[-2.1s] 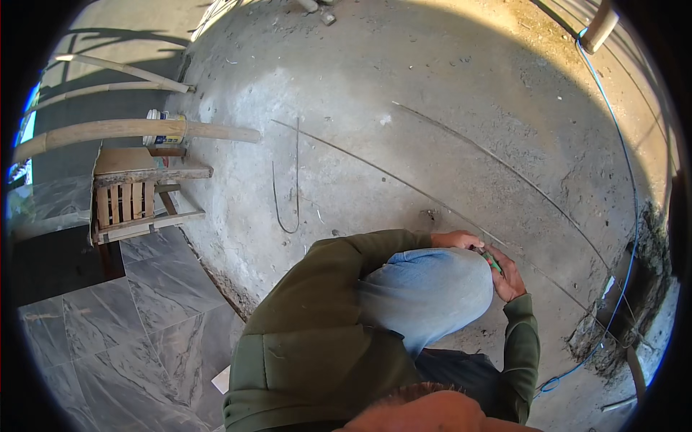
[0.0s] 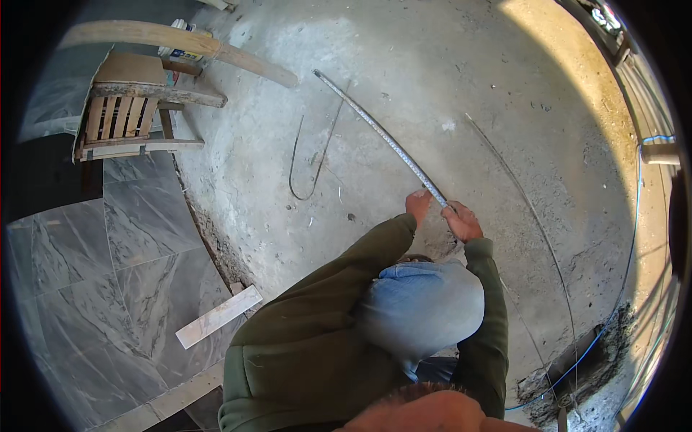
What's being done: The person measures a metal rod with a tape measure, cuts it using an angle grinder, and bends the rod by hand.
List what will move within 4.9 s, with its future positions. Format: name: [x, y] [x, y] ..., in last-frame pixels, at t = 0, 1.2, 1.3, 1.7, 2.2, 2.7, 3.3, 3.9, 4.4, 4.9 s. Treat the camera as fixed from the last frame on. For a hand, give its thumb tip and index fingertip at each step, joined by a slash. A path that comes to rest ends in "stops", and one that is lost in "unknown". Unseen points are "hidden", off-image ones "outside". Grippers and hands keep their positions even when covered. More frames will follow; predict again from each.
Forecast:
green tape measure: [452, 211] [454, 214] [455, 215] [452, 213] [451, 213] [451, 213] [451, 216] [478, 250] [497, 294] [491, 297]
long thin metal rod with hooked end: [441, 197] [442, 199] [442, 199] [441, 199] [441, 198] [442, 198] [445, 201] [462, 231] [458, 231] [481, 241]
left hand: [431, 190]/[434, 195] [430, 190]/[432, 195] [430, 189]/[432, 195] [428, 191]/[432, 195] [429, 190]/[431, 196] [429, 188]/[430, 197] [441, 206]/[442, 213] [431, 191]/[429, 195] [378, 119]/[379, 120] [452, 211]/[459, 200]
right hand: [445, 210]/[449, 204] [446, 215]/[448, 208] [446, 215]/[448, 208] [443, 213]/[447, 206] [442, 214]/[446, 206] [443, 214]/[448, 207] [445, 216]/[450, 208] [471, 253]/[476, 245] [491, 296]/[495, 286] [486, 298]/[490, 289]

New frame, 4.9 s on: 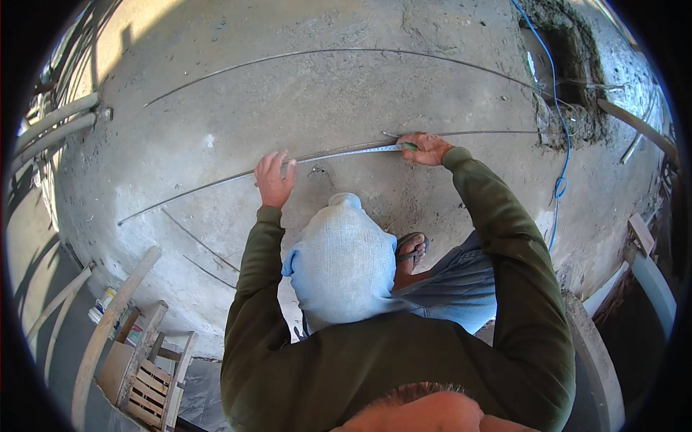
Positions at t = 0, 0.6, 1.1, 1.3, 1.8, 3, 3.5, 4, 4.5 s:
green tape measure: [409, 147] [440, 136] [449, 140] [458, 143] [463, 158] [473, 164] [473, 165] [475, 163] [476, 156]
long thin metal rod with hooked end: [319, 153] [350, 146] [345, 145] [347, 155] [441, 157] stops
left hand: [290, 164]/[282, 153] [328, 154]/[325, 152] [258, 162]/[255, 161] [228, 169]/[225, 166] [286, 162]/[284, 150] [411, 148]/[407, 140] [442, 146]/[443, 144] [436, 147]/[437, 144] [440, 141]/[440, 137]
right hand: [405, 155]/[402, 143] [439, 144]/[431, 133] [447, 146]/[439, 136] [455, 150]/[447, 139] [459, 164]/[454, 153] [468, 171]/[473, 157] [468, 171]/[472, 157] [470, 168]/[472, 158] [471, 160]/[473, 150]

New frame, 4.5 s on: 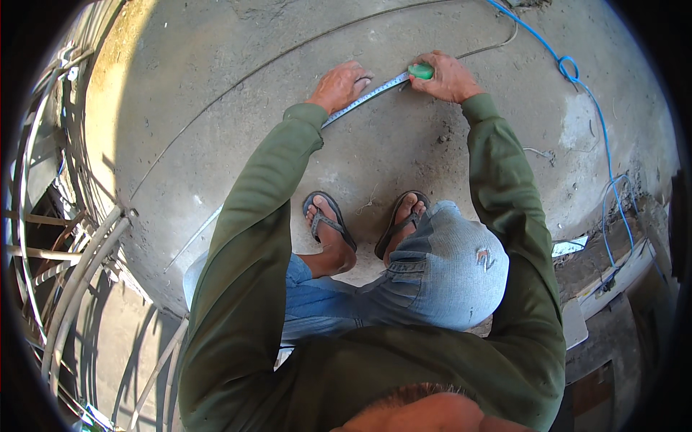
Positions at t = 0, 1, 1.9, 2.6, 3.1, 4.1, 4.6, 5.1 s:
left hand: [368, 82]/[369, 77] [369, 102]/[365, 95] [379, 115]/[374, 113] [387, 97]/[385, 99] [388, 95]/[386, 97] [391, 95]/[389, 98] stops

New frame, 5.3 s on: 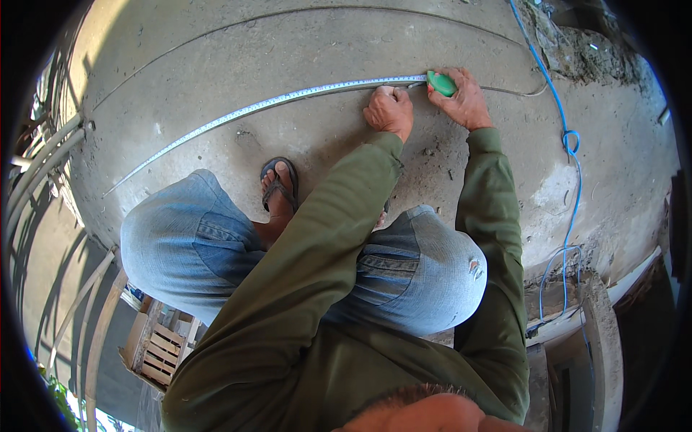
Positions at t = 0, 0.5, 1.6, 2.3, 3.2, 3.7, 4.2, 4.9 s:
green tape measure: [441, 83] [441, 83] [441, 83] [413, 65] [385, 59] [452, 114] [448, 241] [458, 271]
left hand: [399, 90]/[394, 96] [399, 91]/[393, 96] [399, 114]/[395, 115] [337, 74]/[335, 73] [339, 69]/[340, 67] [279, 15]/[277, 2] [315, 76]/[313, 52] [269, 47]/[265, 35]
right hand: [434, 94]/[439, 71] [432, 95]/[439, 71] [433, 94]/[438, 72] [406, 77]/[414, 60] [369, 72]/[366, 43] [433, 128]/[460, 85] [439, 238]/[468, 237] [461, 261]/[460, 277]

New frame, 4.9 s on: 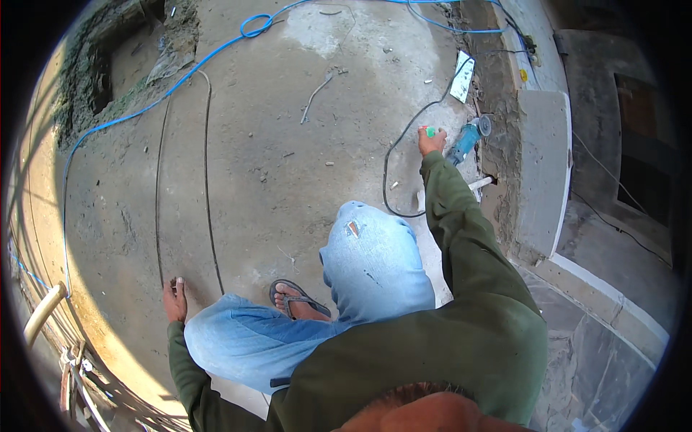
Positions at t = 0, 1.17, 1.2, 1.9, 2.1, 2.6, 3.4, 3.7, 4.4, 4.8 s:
teal angle grinder: [467, 140] [454, 123] [446, 122] [261, 172] [249, 177] [250, 170] [231, 181] stops
left hand: [180, 280]/[176, 279] [250, 191]/[233, 182] [266, 184]/[248, 172] [265, 171]/[266, 146] [253, 177]/[257, 148] [257, 199]/[254, 192] [222, 243]/[216, 241] stops
right hand: [417, 128]/[441, 129] [447, 141]/[455, 134] [436, 142]/[445, 133] [332, 191]/[321, 175] [323, 189]/[313, 174] [315, 183]/[299, 165] [287, 181]/[275, 161] stops

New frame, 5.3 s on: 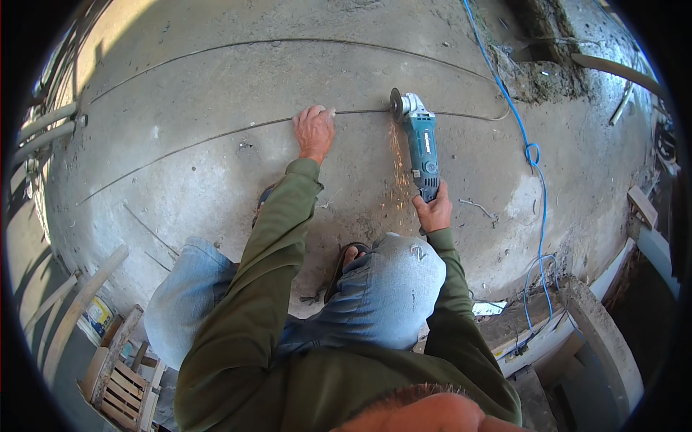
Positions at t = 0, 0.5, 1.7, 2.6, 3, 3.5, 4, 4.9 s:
teal angle grinder: [422, 144] [422, 146] [422, 143] [422, 146] [423, 147] [426, 148] [423, 149] [432, 154]
right hand: [418, 197]/[436, 179] [419, 199]/[437, 180] [419, 197]/[438, 178] [420, 198]/[439, 179] [420, 201]/[439, 180] [423, 203]/[437, 190] [419, 201]/[435, 182] [424, 210]/[438, 194]

